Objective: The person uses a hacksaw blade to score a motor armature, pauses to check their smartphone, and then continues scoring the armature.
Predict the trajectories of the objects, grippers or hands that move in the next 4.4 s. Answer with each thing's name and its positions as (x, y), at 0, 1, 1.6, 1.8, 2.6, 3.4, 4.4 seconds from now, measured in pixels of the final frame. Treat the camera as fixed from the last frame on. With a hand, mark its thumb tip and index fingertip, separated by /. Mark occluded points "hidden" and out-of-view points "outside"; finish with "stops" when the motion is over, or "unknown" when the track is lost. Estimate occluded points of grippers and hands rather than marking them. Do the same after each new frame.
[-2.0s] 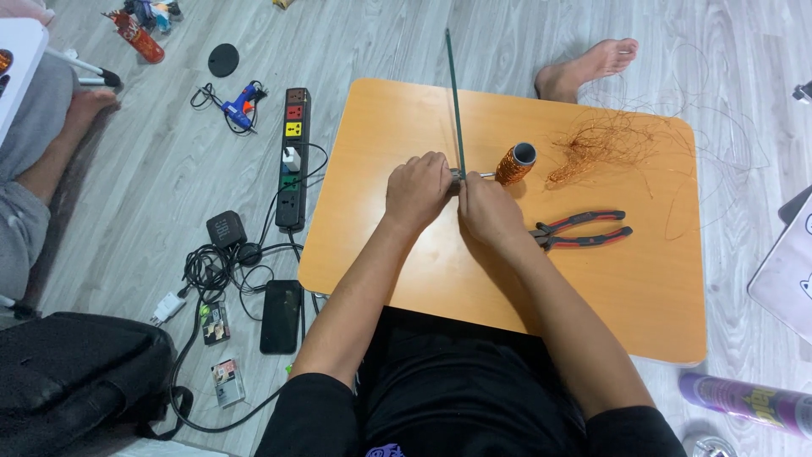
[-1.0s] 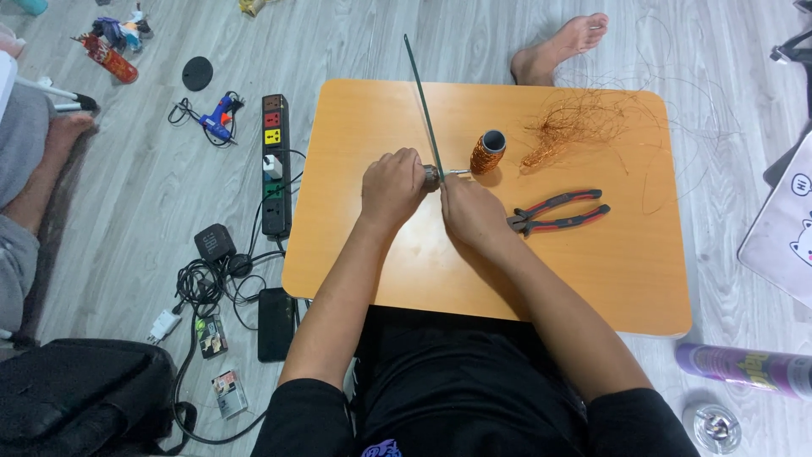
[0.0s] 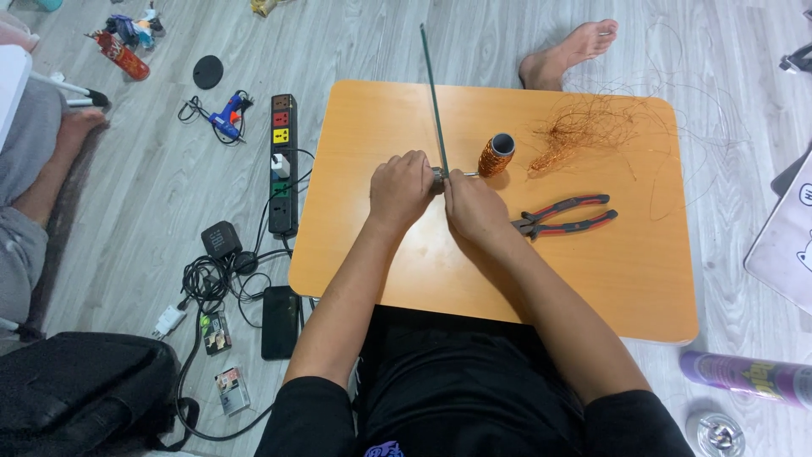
green hacksaw blade: (435, 107) (430, 114) (433, 110) (439, 107) (452, 111) (438, 111) (430, 106)

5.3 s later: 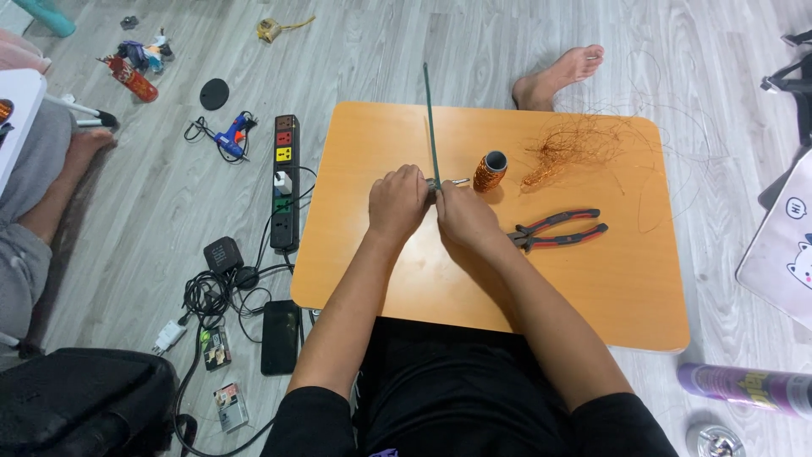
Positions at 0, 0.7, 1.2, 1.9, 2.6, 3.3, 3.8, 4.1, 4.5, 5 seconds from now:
green hacksaw blade: (431, 129) (429, 139) (439, 117) (442, 95) (435, 96) (429, 100) (429, 103) (431, 103) (426, 109) (409, 124)
left hand: (420, 179)/(416, 190) (418, 176)/(415, 188) (419, 175)/(412, 187) (427, 182)/(423, 190) (425, 178)/(422, 174) (429, 203)/(424, 181) stops
right hand: (438, 192)/(446, 204) (439, 197)/(440, 209) (450, 191)/(454, 203) (457, 187)/(455, 200) (454, 188)/(452, 200) (450, 193)/(449, 202) (449, 194)/(450, 204) (449, 192)/(450, 203) (447, 194)/(449, 203) (438, 200)/(444, 209)

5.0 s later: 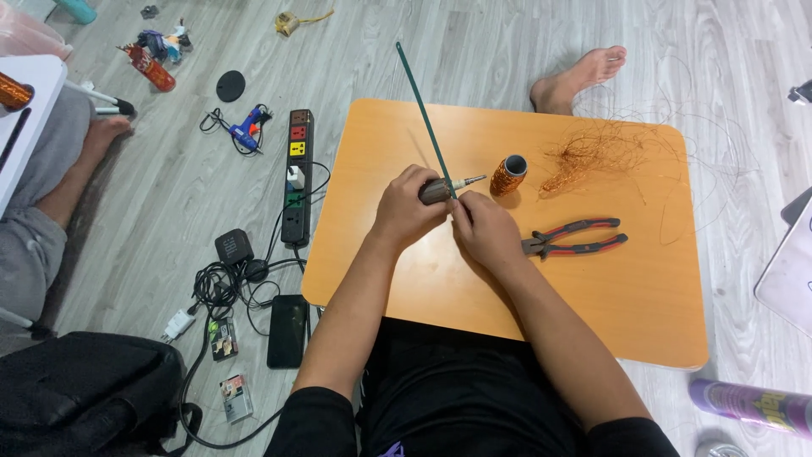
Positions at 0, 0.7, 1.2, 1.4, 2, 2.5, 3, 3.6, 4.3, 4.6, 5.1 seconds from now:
green hacksaw blade: (428, 124) (431, 129) (433, 130) (432, 128) (433, 131) (435, 131) (436, 130) (444, 118) (433, 129) (426, 127) (441, 111)

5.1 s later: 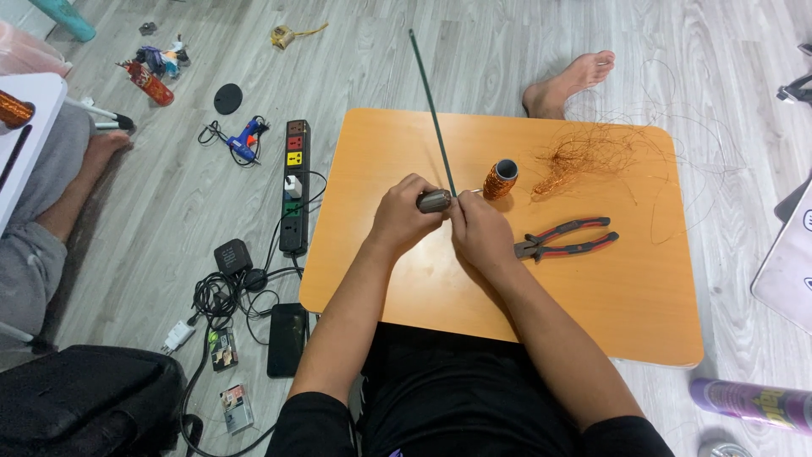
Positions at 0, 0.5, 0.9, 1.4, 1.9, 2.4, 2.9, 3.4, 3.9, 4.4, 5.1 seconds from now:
green hacksaw blade: (434, 118) (425, 133) (422, 138) (426, 133) (425, 132) (421, 140) (422, 139) stops

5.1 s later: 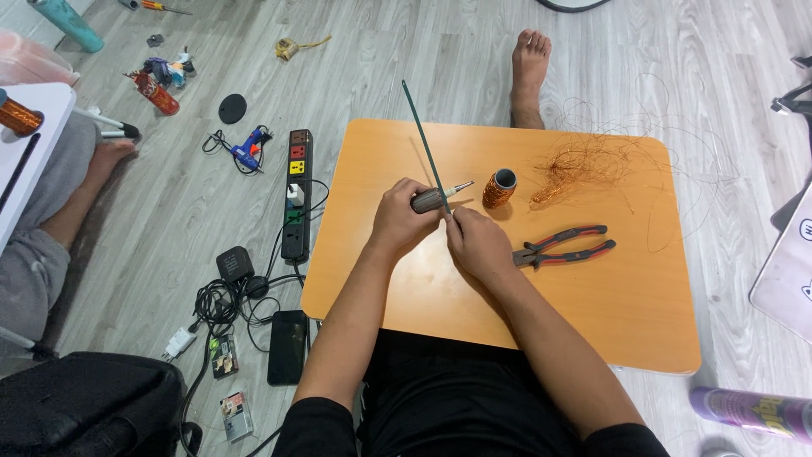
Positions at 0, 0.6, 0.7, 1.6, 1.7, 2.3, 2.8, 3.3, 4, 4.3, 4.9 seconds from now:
green hacksaw blade: (428, 150) (428, 144) (428, 144) (431, 138) (431, 136) (436, 141) (435, 136) (431, 140) (427, 139) (433, 131) (432, 139)

